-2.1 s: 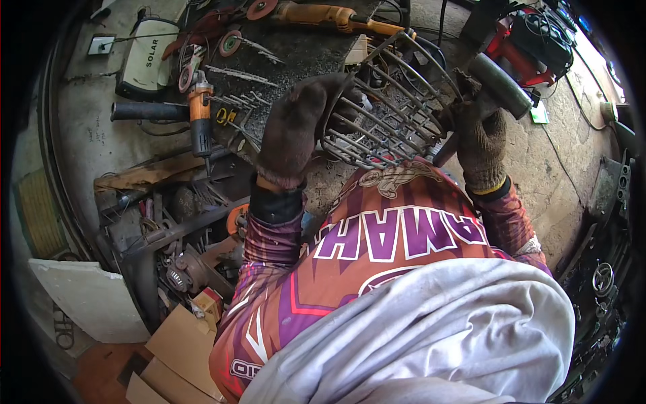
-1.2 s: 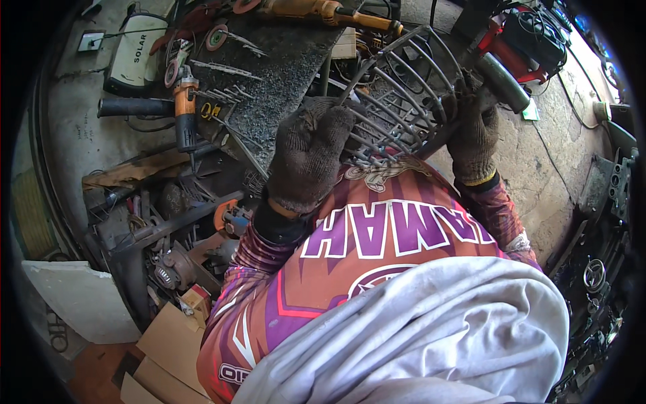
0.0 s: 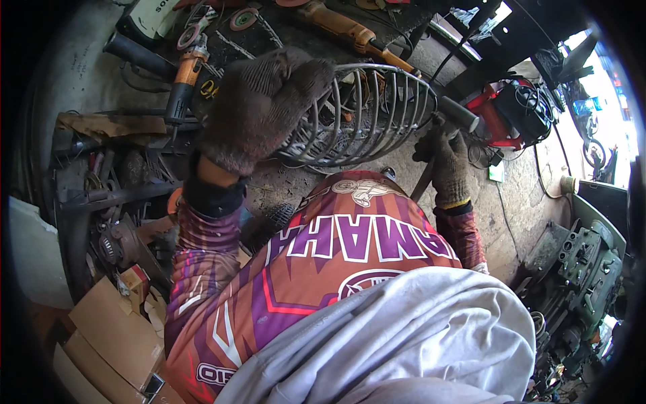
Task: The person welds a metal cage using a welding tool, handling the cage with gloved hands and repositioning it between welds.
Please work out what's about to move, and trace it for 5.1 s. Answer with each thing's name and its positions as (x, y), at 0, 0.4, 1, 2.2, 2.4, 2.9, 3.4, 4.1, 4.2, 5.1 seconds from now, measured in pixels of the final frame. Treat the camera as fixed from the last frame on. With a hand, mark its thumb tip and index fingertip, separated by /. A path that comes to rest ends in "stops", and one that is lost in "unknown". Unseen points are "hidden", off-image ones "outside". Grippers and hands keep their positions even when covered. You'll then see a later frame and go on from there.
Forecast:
metal wire cage: (353, 114) (309, 89) (315, 98) (320, 98) (306, 92) (315, 99) (320, 66) (315, 65) (311, 64) (297, 56)
metal-handled hammer: (442, 141) (410, 139) (404, 129) (378, 34) (373, 21) (390, 38) stops
left hand: (325, 72)/(315, 76) (332, 44)/(298, 48) (349, 59)/(322, 58) (344, 52)/(329, 47) (343, 54)/(327, 49) (340, 70)/(327, 51) (334, 148)/(285, 126) (323, 113)/(280, 73) (327, 113)/(281, 72) (345, 106)/(279, 64)
right hand: (440, 127)/(431, 125) (400, 137)/(400, 137) (397, 133)/(396, 134) (378, 22)/(373, 8) (370, 25)/(370, 9) (312, 38)/(294, 51) (362, 35)/(343, 42) (314, 30)/(310, 40) (310, 30)/(308, 41) (400, 7)/outside

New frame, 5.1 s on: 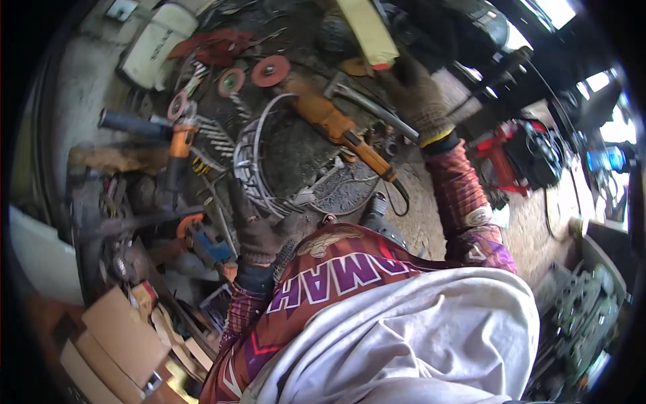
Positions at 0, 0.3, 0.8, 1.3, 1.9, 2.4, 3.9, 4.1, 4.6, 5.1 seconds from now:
long yellow box with red end: (367, 32) (364, 17) (363, 13) (371, 9) (377, 34) (377, 34) (377, 34) hidden hidden hidden
left hand: (303, 210)/(240, 172) (306, 212)/(241, 178) (280, 214)/(254, 190) (289, 212)/(237, 187) (293, 209)/(243, 178) (306, 199)/(246, 178) (337, 289)/(332, 287) (330, 289)/(328, 286) (334, 303)/(334, 299) (293, 271)/(293, 269)
right hand: (380, 77)/(393, 59) (365, 61)/(386, 38) (362, 59)/(372, 40) (342, 60)/(336, 43) (409, 87)/(424, 70) (425, 253)/(432, 251) (445, 286)/(443, 287) (454, 285)/(451, 287) (453, 268)/(452, 268) (414, 266)/(418, 260)

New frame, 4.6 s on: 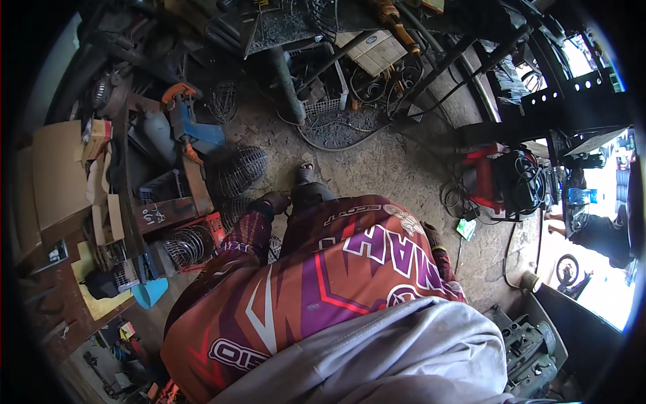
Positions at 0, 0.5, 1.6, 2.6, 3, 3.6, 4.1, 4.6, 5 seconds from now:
metal wire cage: outside outside (337, 3) (340, 26) outside outside outside (334, 1) (374, 24)
left hand: (284, 205)/(285, 203) (261, 153)/(260, 155) (261, 144)/(264, 143) (297, 13)/(297, 25) outside outside outside outside (324, 56)/(326, 21)
right hand: (419, 220)/(418, 224) (382, 198)/(386, 199) outside (409, 4)/outside (409, 79)/(370, 53) (406, 89)/(368, 68) (404, 91)/(368, 71) (389, 75)/(376, 59) (361, 73)/(381, 56)

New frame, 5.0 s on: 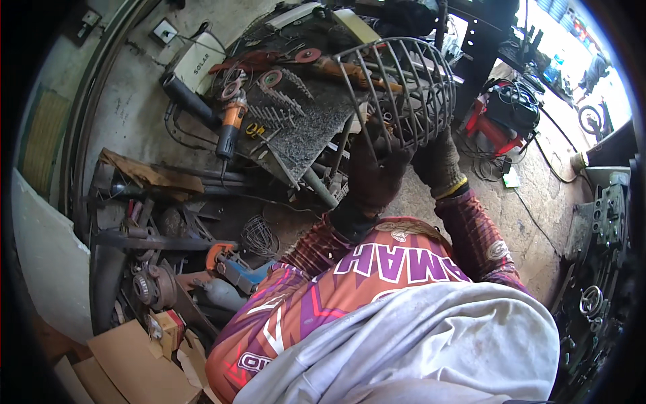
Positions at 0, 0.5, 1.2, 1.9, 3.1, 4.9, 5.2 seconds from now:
metal wire cage: (397, 96) (398, 103) (373, 75) (404, 77) (404, 84) (426, 112) (421, 107)
left hand: (402, 147)/(377, 117) (401, 164)/(395, 151) (379, 126)/(377, 118) (308, 69)/(322, 72) (321, 81)/(336, 85) (357, 155)/(376, 135) (352, 145)/(369, 128)
right hand: (408, 140)/(406, 116) (413, 142)/(413, 122) (425, 130)/(424, 109) (465, 131)/(443, 108) (461, 131)/(438, 112) (499, 127)/(456, 110) (493, 126)/(448, 108)

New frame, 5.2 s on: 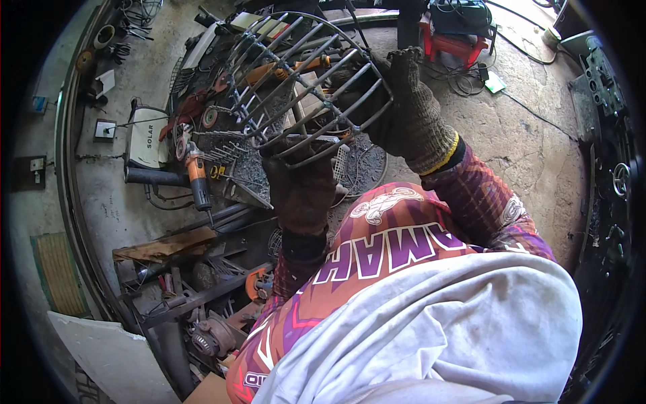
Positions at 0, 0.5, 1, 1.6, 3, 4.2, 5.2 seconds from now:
metal wire cage: (308, 89) (297, 95) (340, 106) (357, 120) (351, 125) (338, 128) (286, 126)
left hand: (264, 170)/(270, 144) (256, 168)/(267, 144) (346, 182)/(346, 174) (357, 194)/(355, 179) (340, 185)/(336, 175) (284, 158)/(301, 140) (243, 161)/(249, 147)
right hand: (405, 56)/(348, 64) (400, 61)/(357, 68) (415, 46)/(387, 54) (438, 59)/(408, 69) (437, 73)/(402, 83) (424, 107)/(385, 108) (451, 146)/(448, 158)

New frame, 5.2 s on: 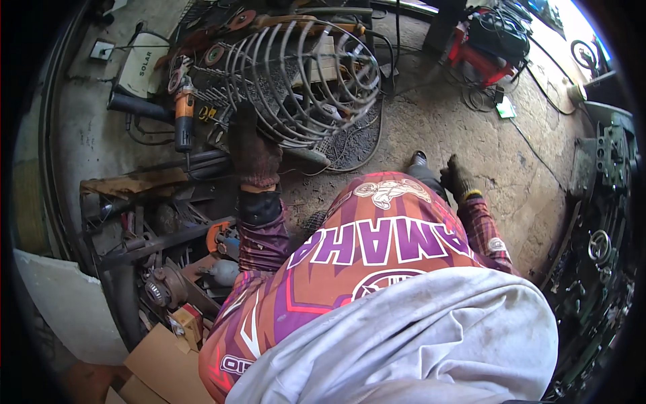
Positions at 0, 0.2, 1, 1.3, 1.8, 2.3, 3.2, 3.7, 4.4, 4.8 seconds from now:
metal wire cage: (301, 83) (306, 72) (270, 78) (269, 86) (258, 80) (246, 88) (248, 128) (269, 171) (301, 187) (281, 170)
black corded power tool: outside outside outside outside outside outside (485, 83) (464, 92) (428, 68) (414, 70)
left hand: (243, 107)/(253, 94) (244, 99)/(249, 90) (236, 74)/(234, 86) (233, 85)/(232, 96) (239, 85)/(235, 94) (226, 94)/(217, 104) (225, 127)/(220, 134) (243, 149)/(251, 155) (288, 169)/(288, 167) (267, 156)/(266, 159)
right hand: (451, 153)/(443, 164) (445, 159)/(441, 170) (423, 83)/(422, 93) outside outside outside (475, 90)/(473, 73) (444, 100)/(435, 90) (427, 76)/(411, 63) (413, 79)/(401, 66)

